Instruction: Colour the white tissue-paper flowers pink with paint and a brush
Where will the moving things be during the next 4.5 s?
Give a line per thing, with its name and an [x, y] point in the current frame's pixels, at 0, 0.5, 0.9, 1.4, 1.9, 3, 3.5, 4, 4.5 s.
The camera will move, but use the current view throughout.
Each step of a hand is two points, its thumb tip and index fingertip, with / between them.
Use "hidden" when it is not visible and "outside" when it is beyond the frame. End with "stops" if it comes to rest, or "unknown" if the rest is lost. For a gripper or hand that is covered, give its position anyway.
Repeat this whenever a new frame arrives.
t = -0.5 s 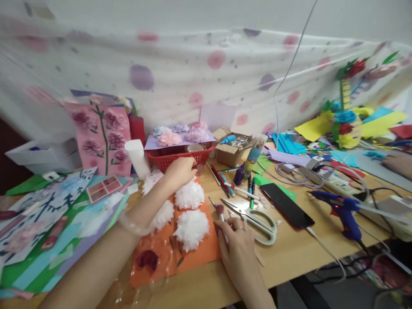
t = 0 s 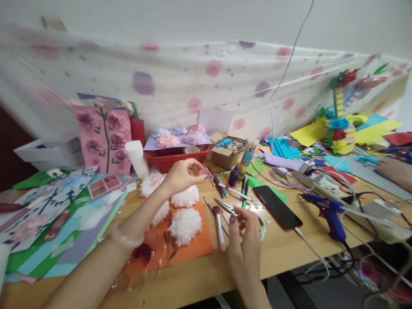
small round pot of pink pigment: [203, 173] [134, 238] [127, 251] [128, 254] [135, 238] [142, 240] [146, 230] [132, 237] [132, 240]
left hand: [204, 175]/[201, 172] [144, 282]/[109, 235] [146, 274]/[109, 238] [144, 279]/[102, 240] [144, 280]/[104, 243] [143, 278]/[105, 242] [140, 284]/[110, 242] [150, 279]/[111, 237] [149, 277]/[115, 237]
right hand: [231, 214]/[231, 205] [140, 241]/[136, 236] [134, 247]/[124, 256] [133, 245]/[127, 259] [134, 235]/[139, 231] [138, 230]/[141, 231] [143, 221]/[150, 220] [136, 237]/[130, 234] [136, 236]/[134, 235]

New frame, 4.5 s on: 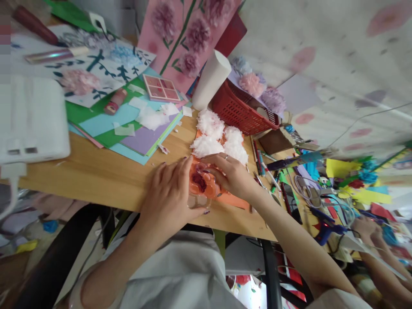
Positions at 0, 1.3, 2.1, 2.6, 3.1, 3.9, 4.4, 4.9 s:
white-handled makeup brush: [255, 204] [255, 204] [255, 204] [255, 204] [255, 204] [260, 194] [263, 189] [306, 198]
small round pot of pink pigment: [200, 169] [203, 169] [202, 170] [207, 168] [208, 170] [228, 174] [193, 176] [223, 187]
left hand: [202, 203]/[193, 158] [201, 205]/[192, 161] [202, 204]/[192, 162] [203, 206]/[193, 162] [203, 206]/[194, 162] [205, 191]/[201, 154] [201, 178]/[197, 164] unknown
right hand: [208, 168]/[201, 165] [213, 167]/[201, 166] [212, 167]/[200, 167] [212, 167]/[202, 166] [214, 167]/[203, 167] [231, 172]/[223, 171] [261, 189]/[258, 188] [345, 218]/[303, 206]

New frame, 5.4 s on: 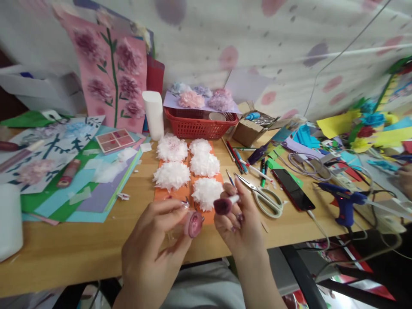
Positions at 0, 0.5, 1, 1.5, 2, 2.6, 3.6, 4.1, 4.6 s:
white-handled makeup brush: [230, 202] [253, 209] [241, 191] [219, 203] [202, 212] [174, 134] [176, 128] [185, 130] [183, 152]
small round pot of pink pigment: [194, 224] [192, 216] [192, 214] [189, 211] [179, 203] [145, 214] [146, 215] [141, 212] [131, 213]
left hand: [187, 220]/[186, 215] [186, 214]/[188, 211] [185, 212]/[190, 207] [181, 210]/[189, 204] [172, 205]/[177, 198] [153, 209]/[154, 195] [155, 212]/[156, 199] [151, 209]/[153, 193] [144, 220]/[140, 200]
right hand: [240, 179]/[236, 198] [251, 186]/[243, 212] [232, 174]/[230, 203] [224, 177]/[221, 202] [209, 177]/[208, 207] [169, 129]/[178, 133] [169, 126]/[177, 134] [180, 130]/[184, 137] [176, 152]/[188, 156]

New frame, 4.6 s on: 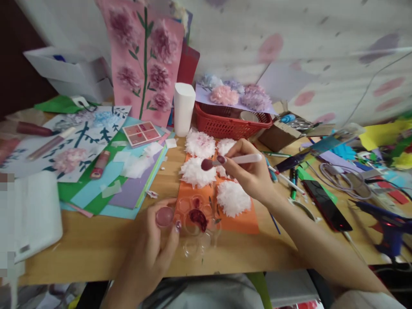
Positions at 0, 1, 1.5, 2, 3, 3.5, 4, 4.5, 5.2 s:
white-handled makeup brush: [230, 160] [205, 196] [227, 138] [227, 136] [202, 131] [196, 132] [215, 138] [231, 159] [226, 136]
clear plastic paint palette: [196, 227] [195, 227] [194, 227] [193, 226] [198, 226] [199, 227] [202, 243] [151, 213] [159, 179]
small round pot of pink pigment: [164, 216] [178, 221] [177, 221] [177, 221] [188, 209] [187, 217] [190, 247] [129, 207] [151, 169]
orange card with white tissue flowers: [214, 179] [214, 179] [214, 179] [214, 179] [214, 179] [214, 179] [217, 192] [217, 206] [222, 215]
left hand: [177, 225]/[172, 203] [194, 255]/[180, 204] [187, 246]/[179, 201] [185, 246]/[178, 199] [197, 222]/[188, 200] [188, 250]/[187, 199] [172, 246]/[191, 231] [162, 222]/[132, 186] [169, 188]/[148, 160]
right hand: [220, 158]/[230, 163] [199, 193]/[209, 198] [220, 144]/[216, 144] [219, 144]/[215, 146] [198, 130]/[200, 136] [192, 137]/[192, 139] [210, 140]/[206, 140] [226, 165]/[219, 163] [214, 143]/[213, 149]

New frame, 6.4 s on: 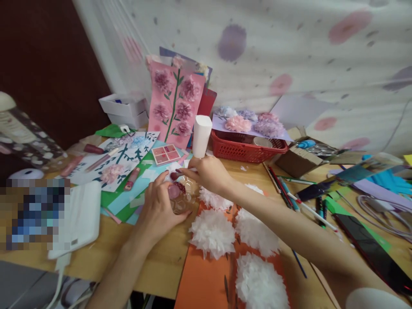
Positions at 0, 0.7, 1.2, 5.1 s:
white-handled makeup brush: [183, 173] [204, 159] [218, 166] [241, 176]
small round pot of pink pigment: [173, 191] [175, 190] [173, 190] [206, 269]
left hand: [186, 203]/[175, 184] [190, 206]/[174, 182] [187, 207]/[172, 180] [195, 259]/[203, 265]
right hand: [179, 171]/[191, 172] [200, 152]/[205, 158] [206, 165]/[216, 170] [241, 169]/[243, 179]

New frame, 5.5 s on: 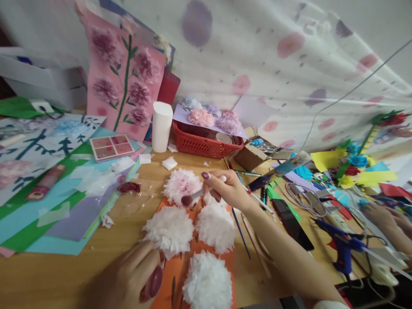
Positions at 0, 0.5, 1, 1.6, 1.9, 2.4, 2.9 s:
white-handled makeup brush: [202, 191] [206, 176] [216, 174] outside [215, 185] [213, 172] [198, 179]
small round pot of pink pigment: [154, 281] [153, 276] [153, 272] [144, 267] [149, 267] [149, 276] [151, 278]
right hand: [200, 175]/[201, 196] [199, 170]/[201, 184] [208, 172]/[210, 185] [189, 263]/[211, 306] [215, 170]/[217, 191] [206, 165]/[208, 182] [195, 164]/[202, 180]

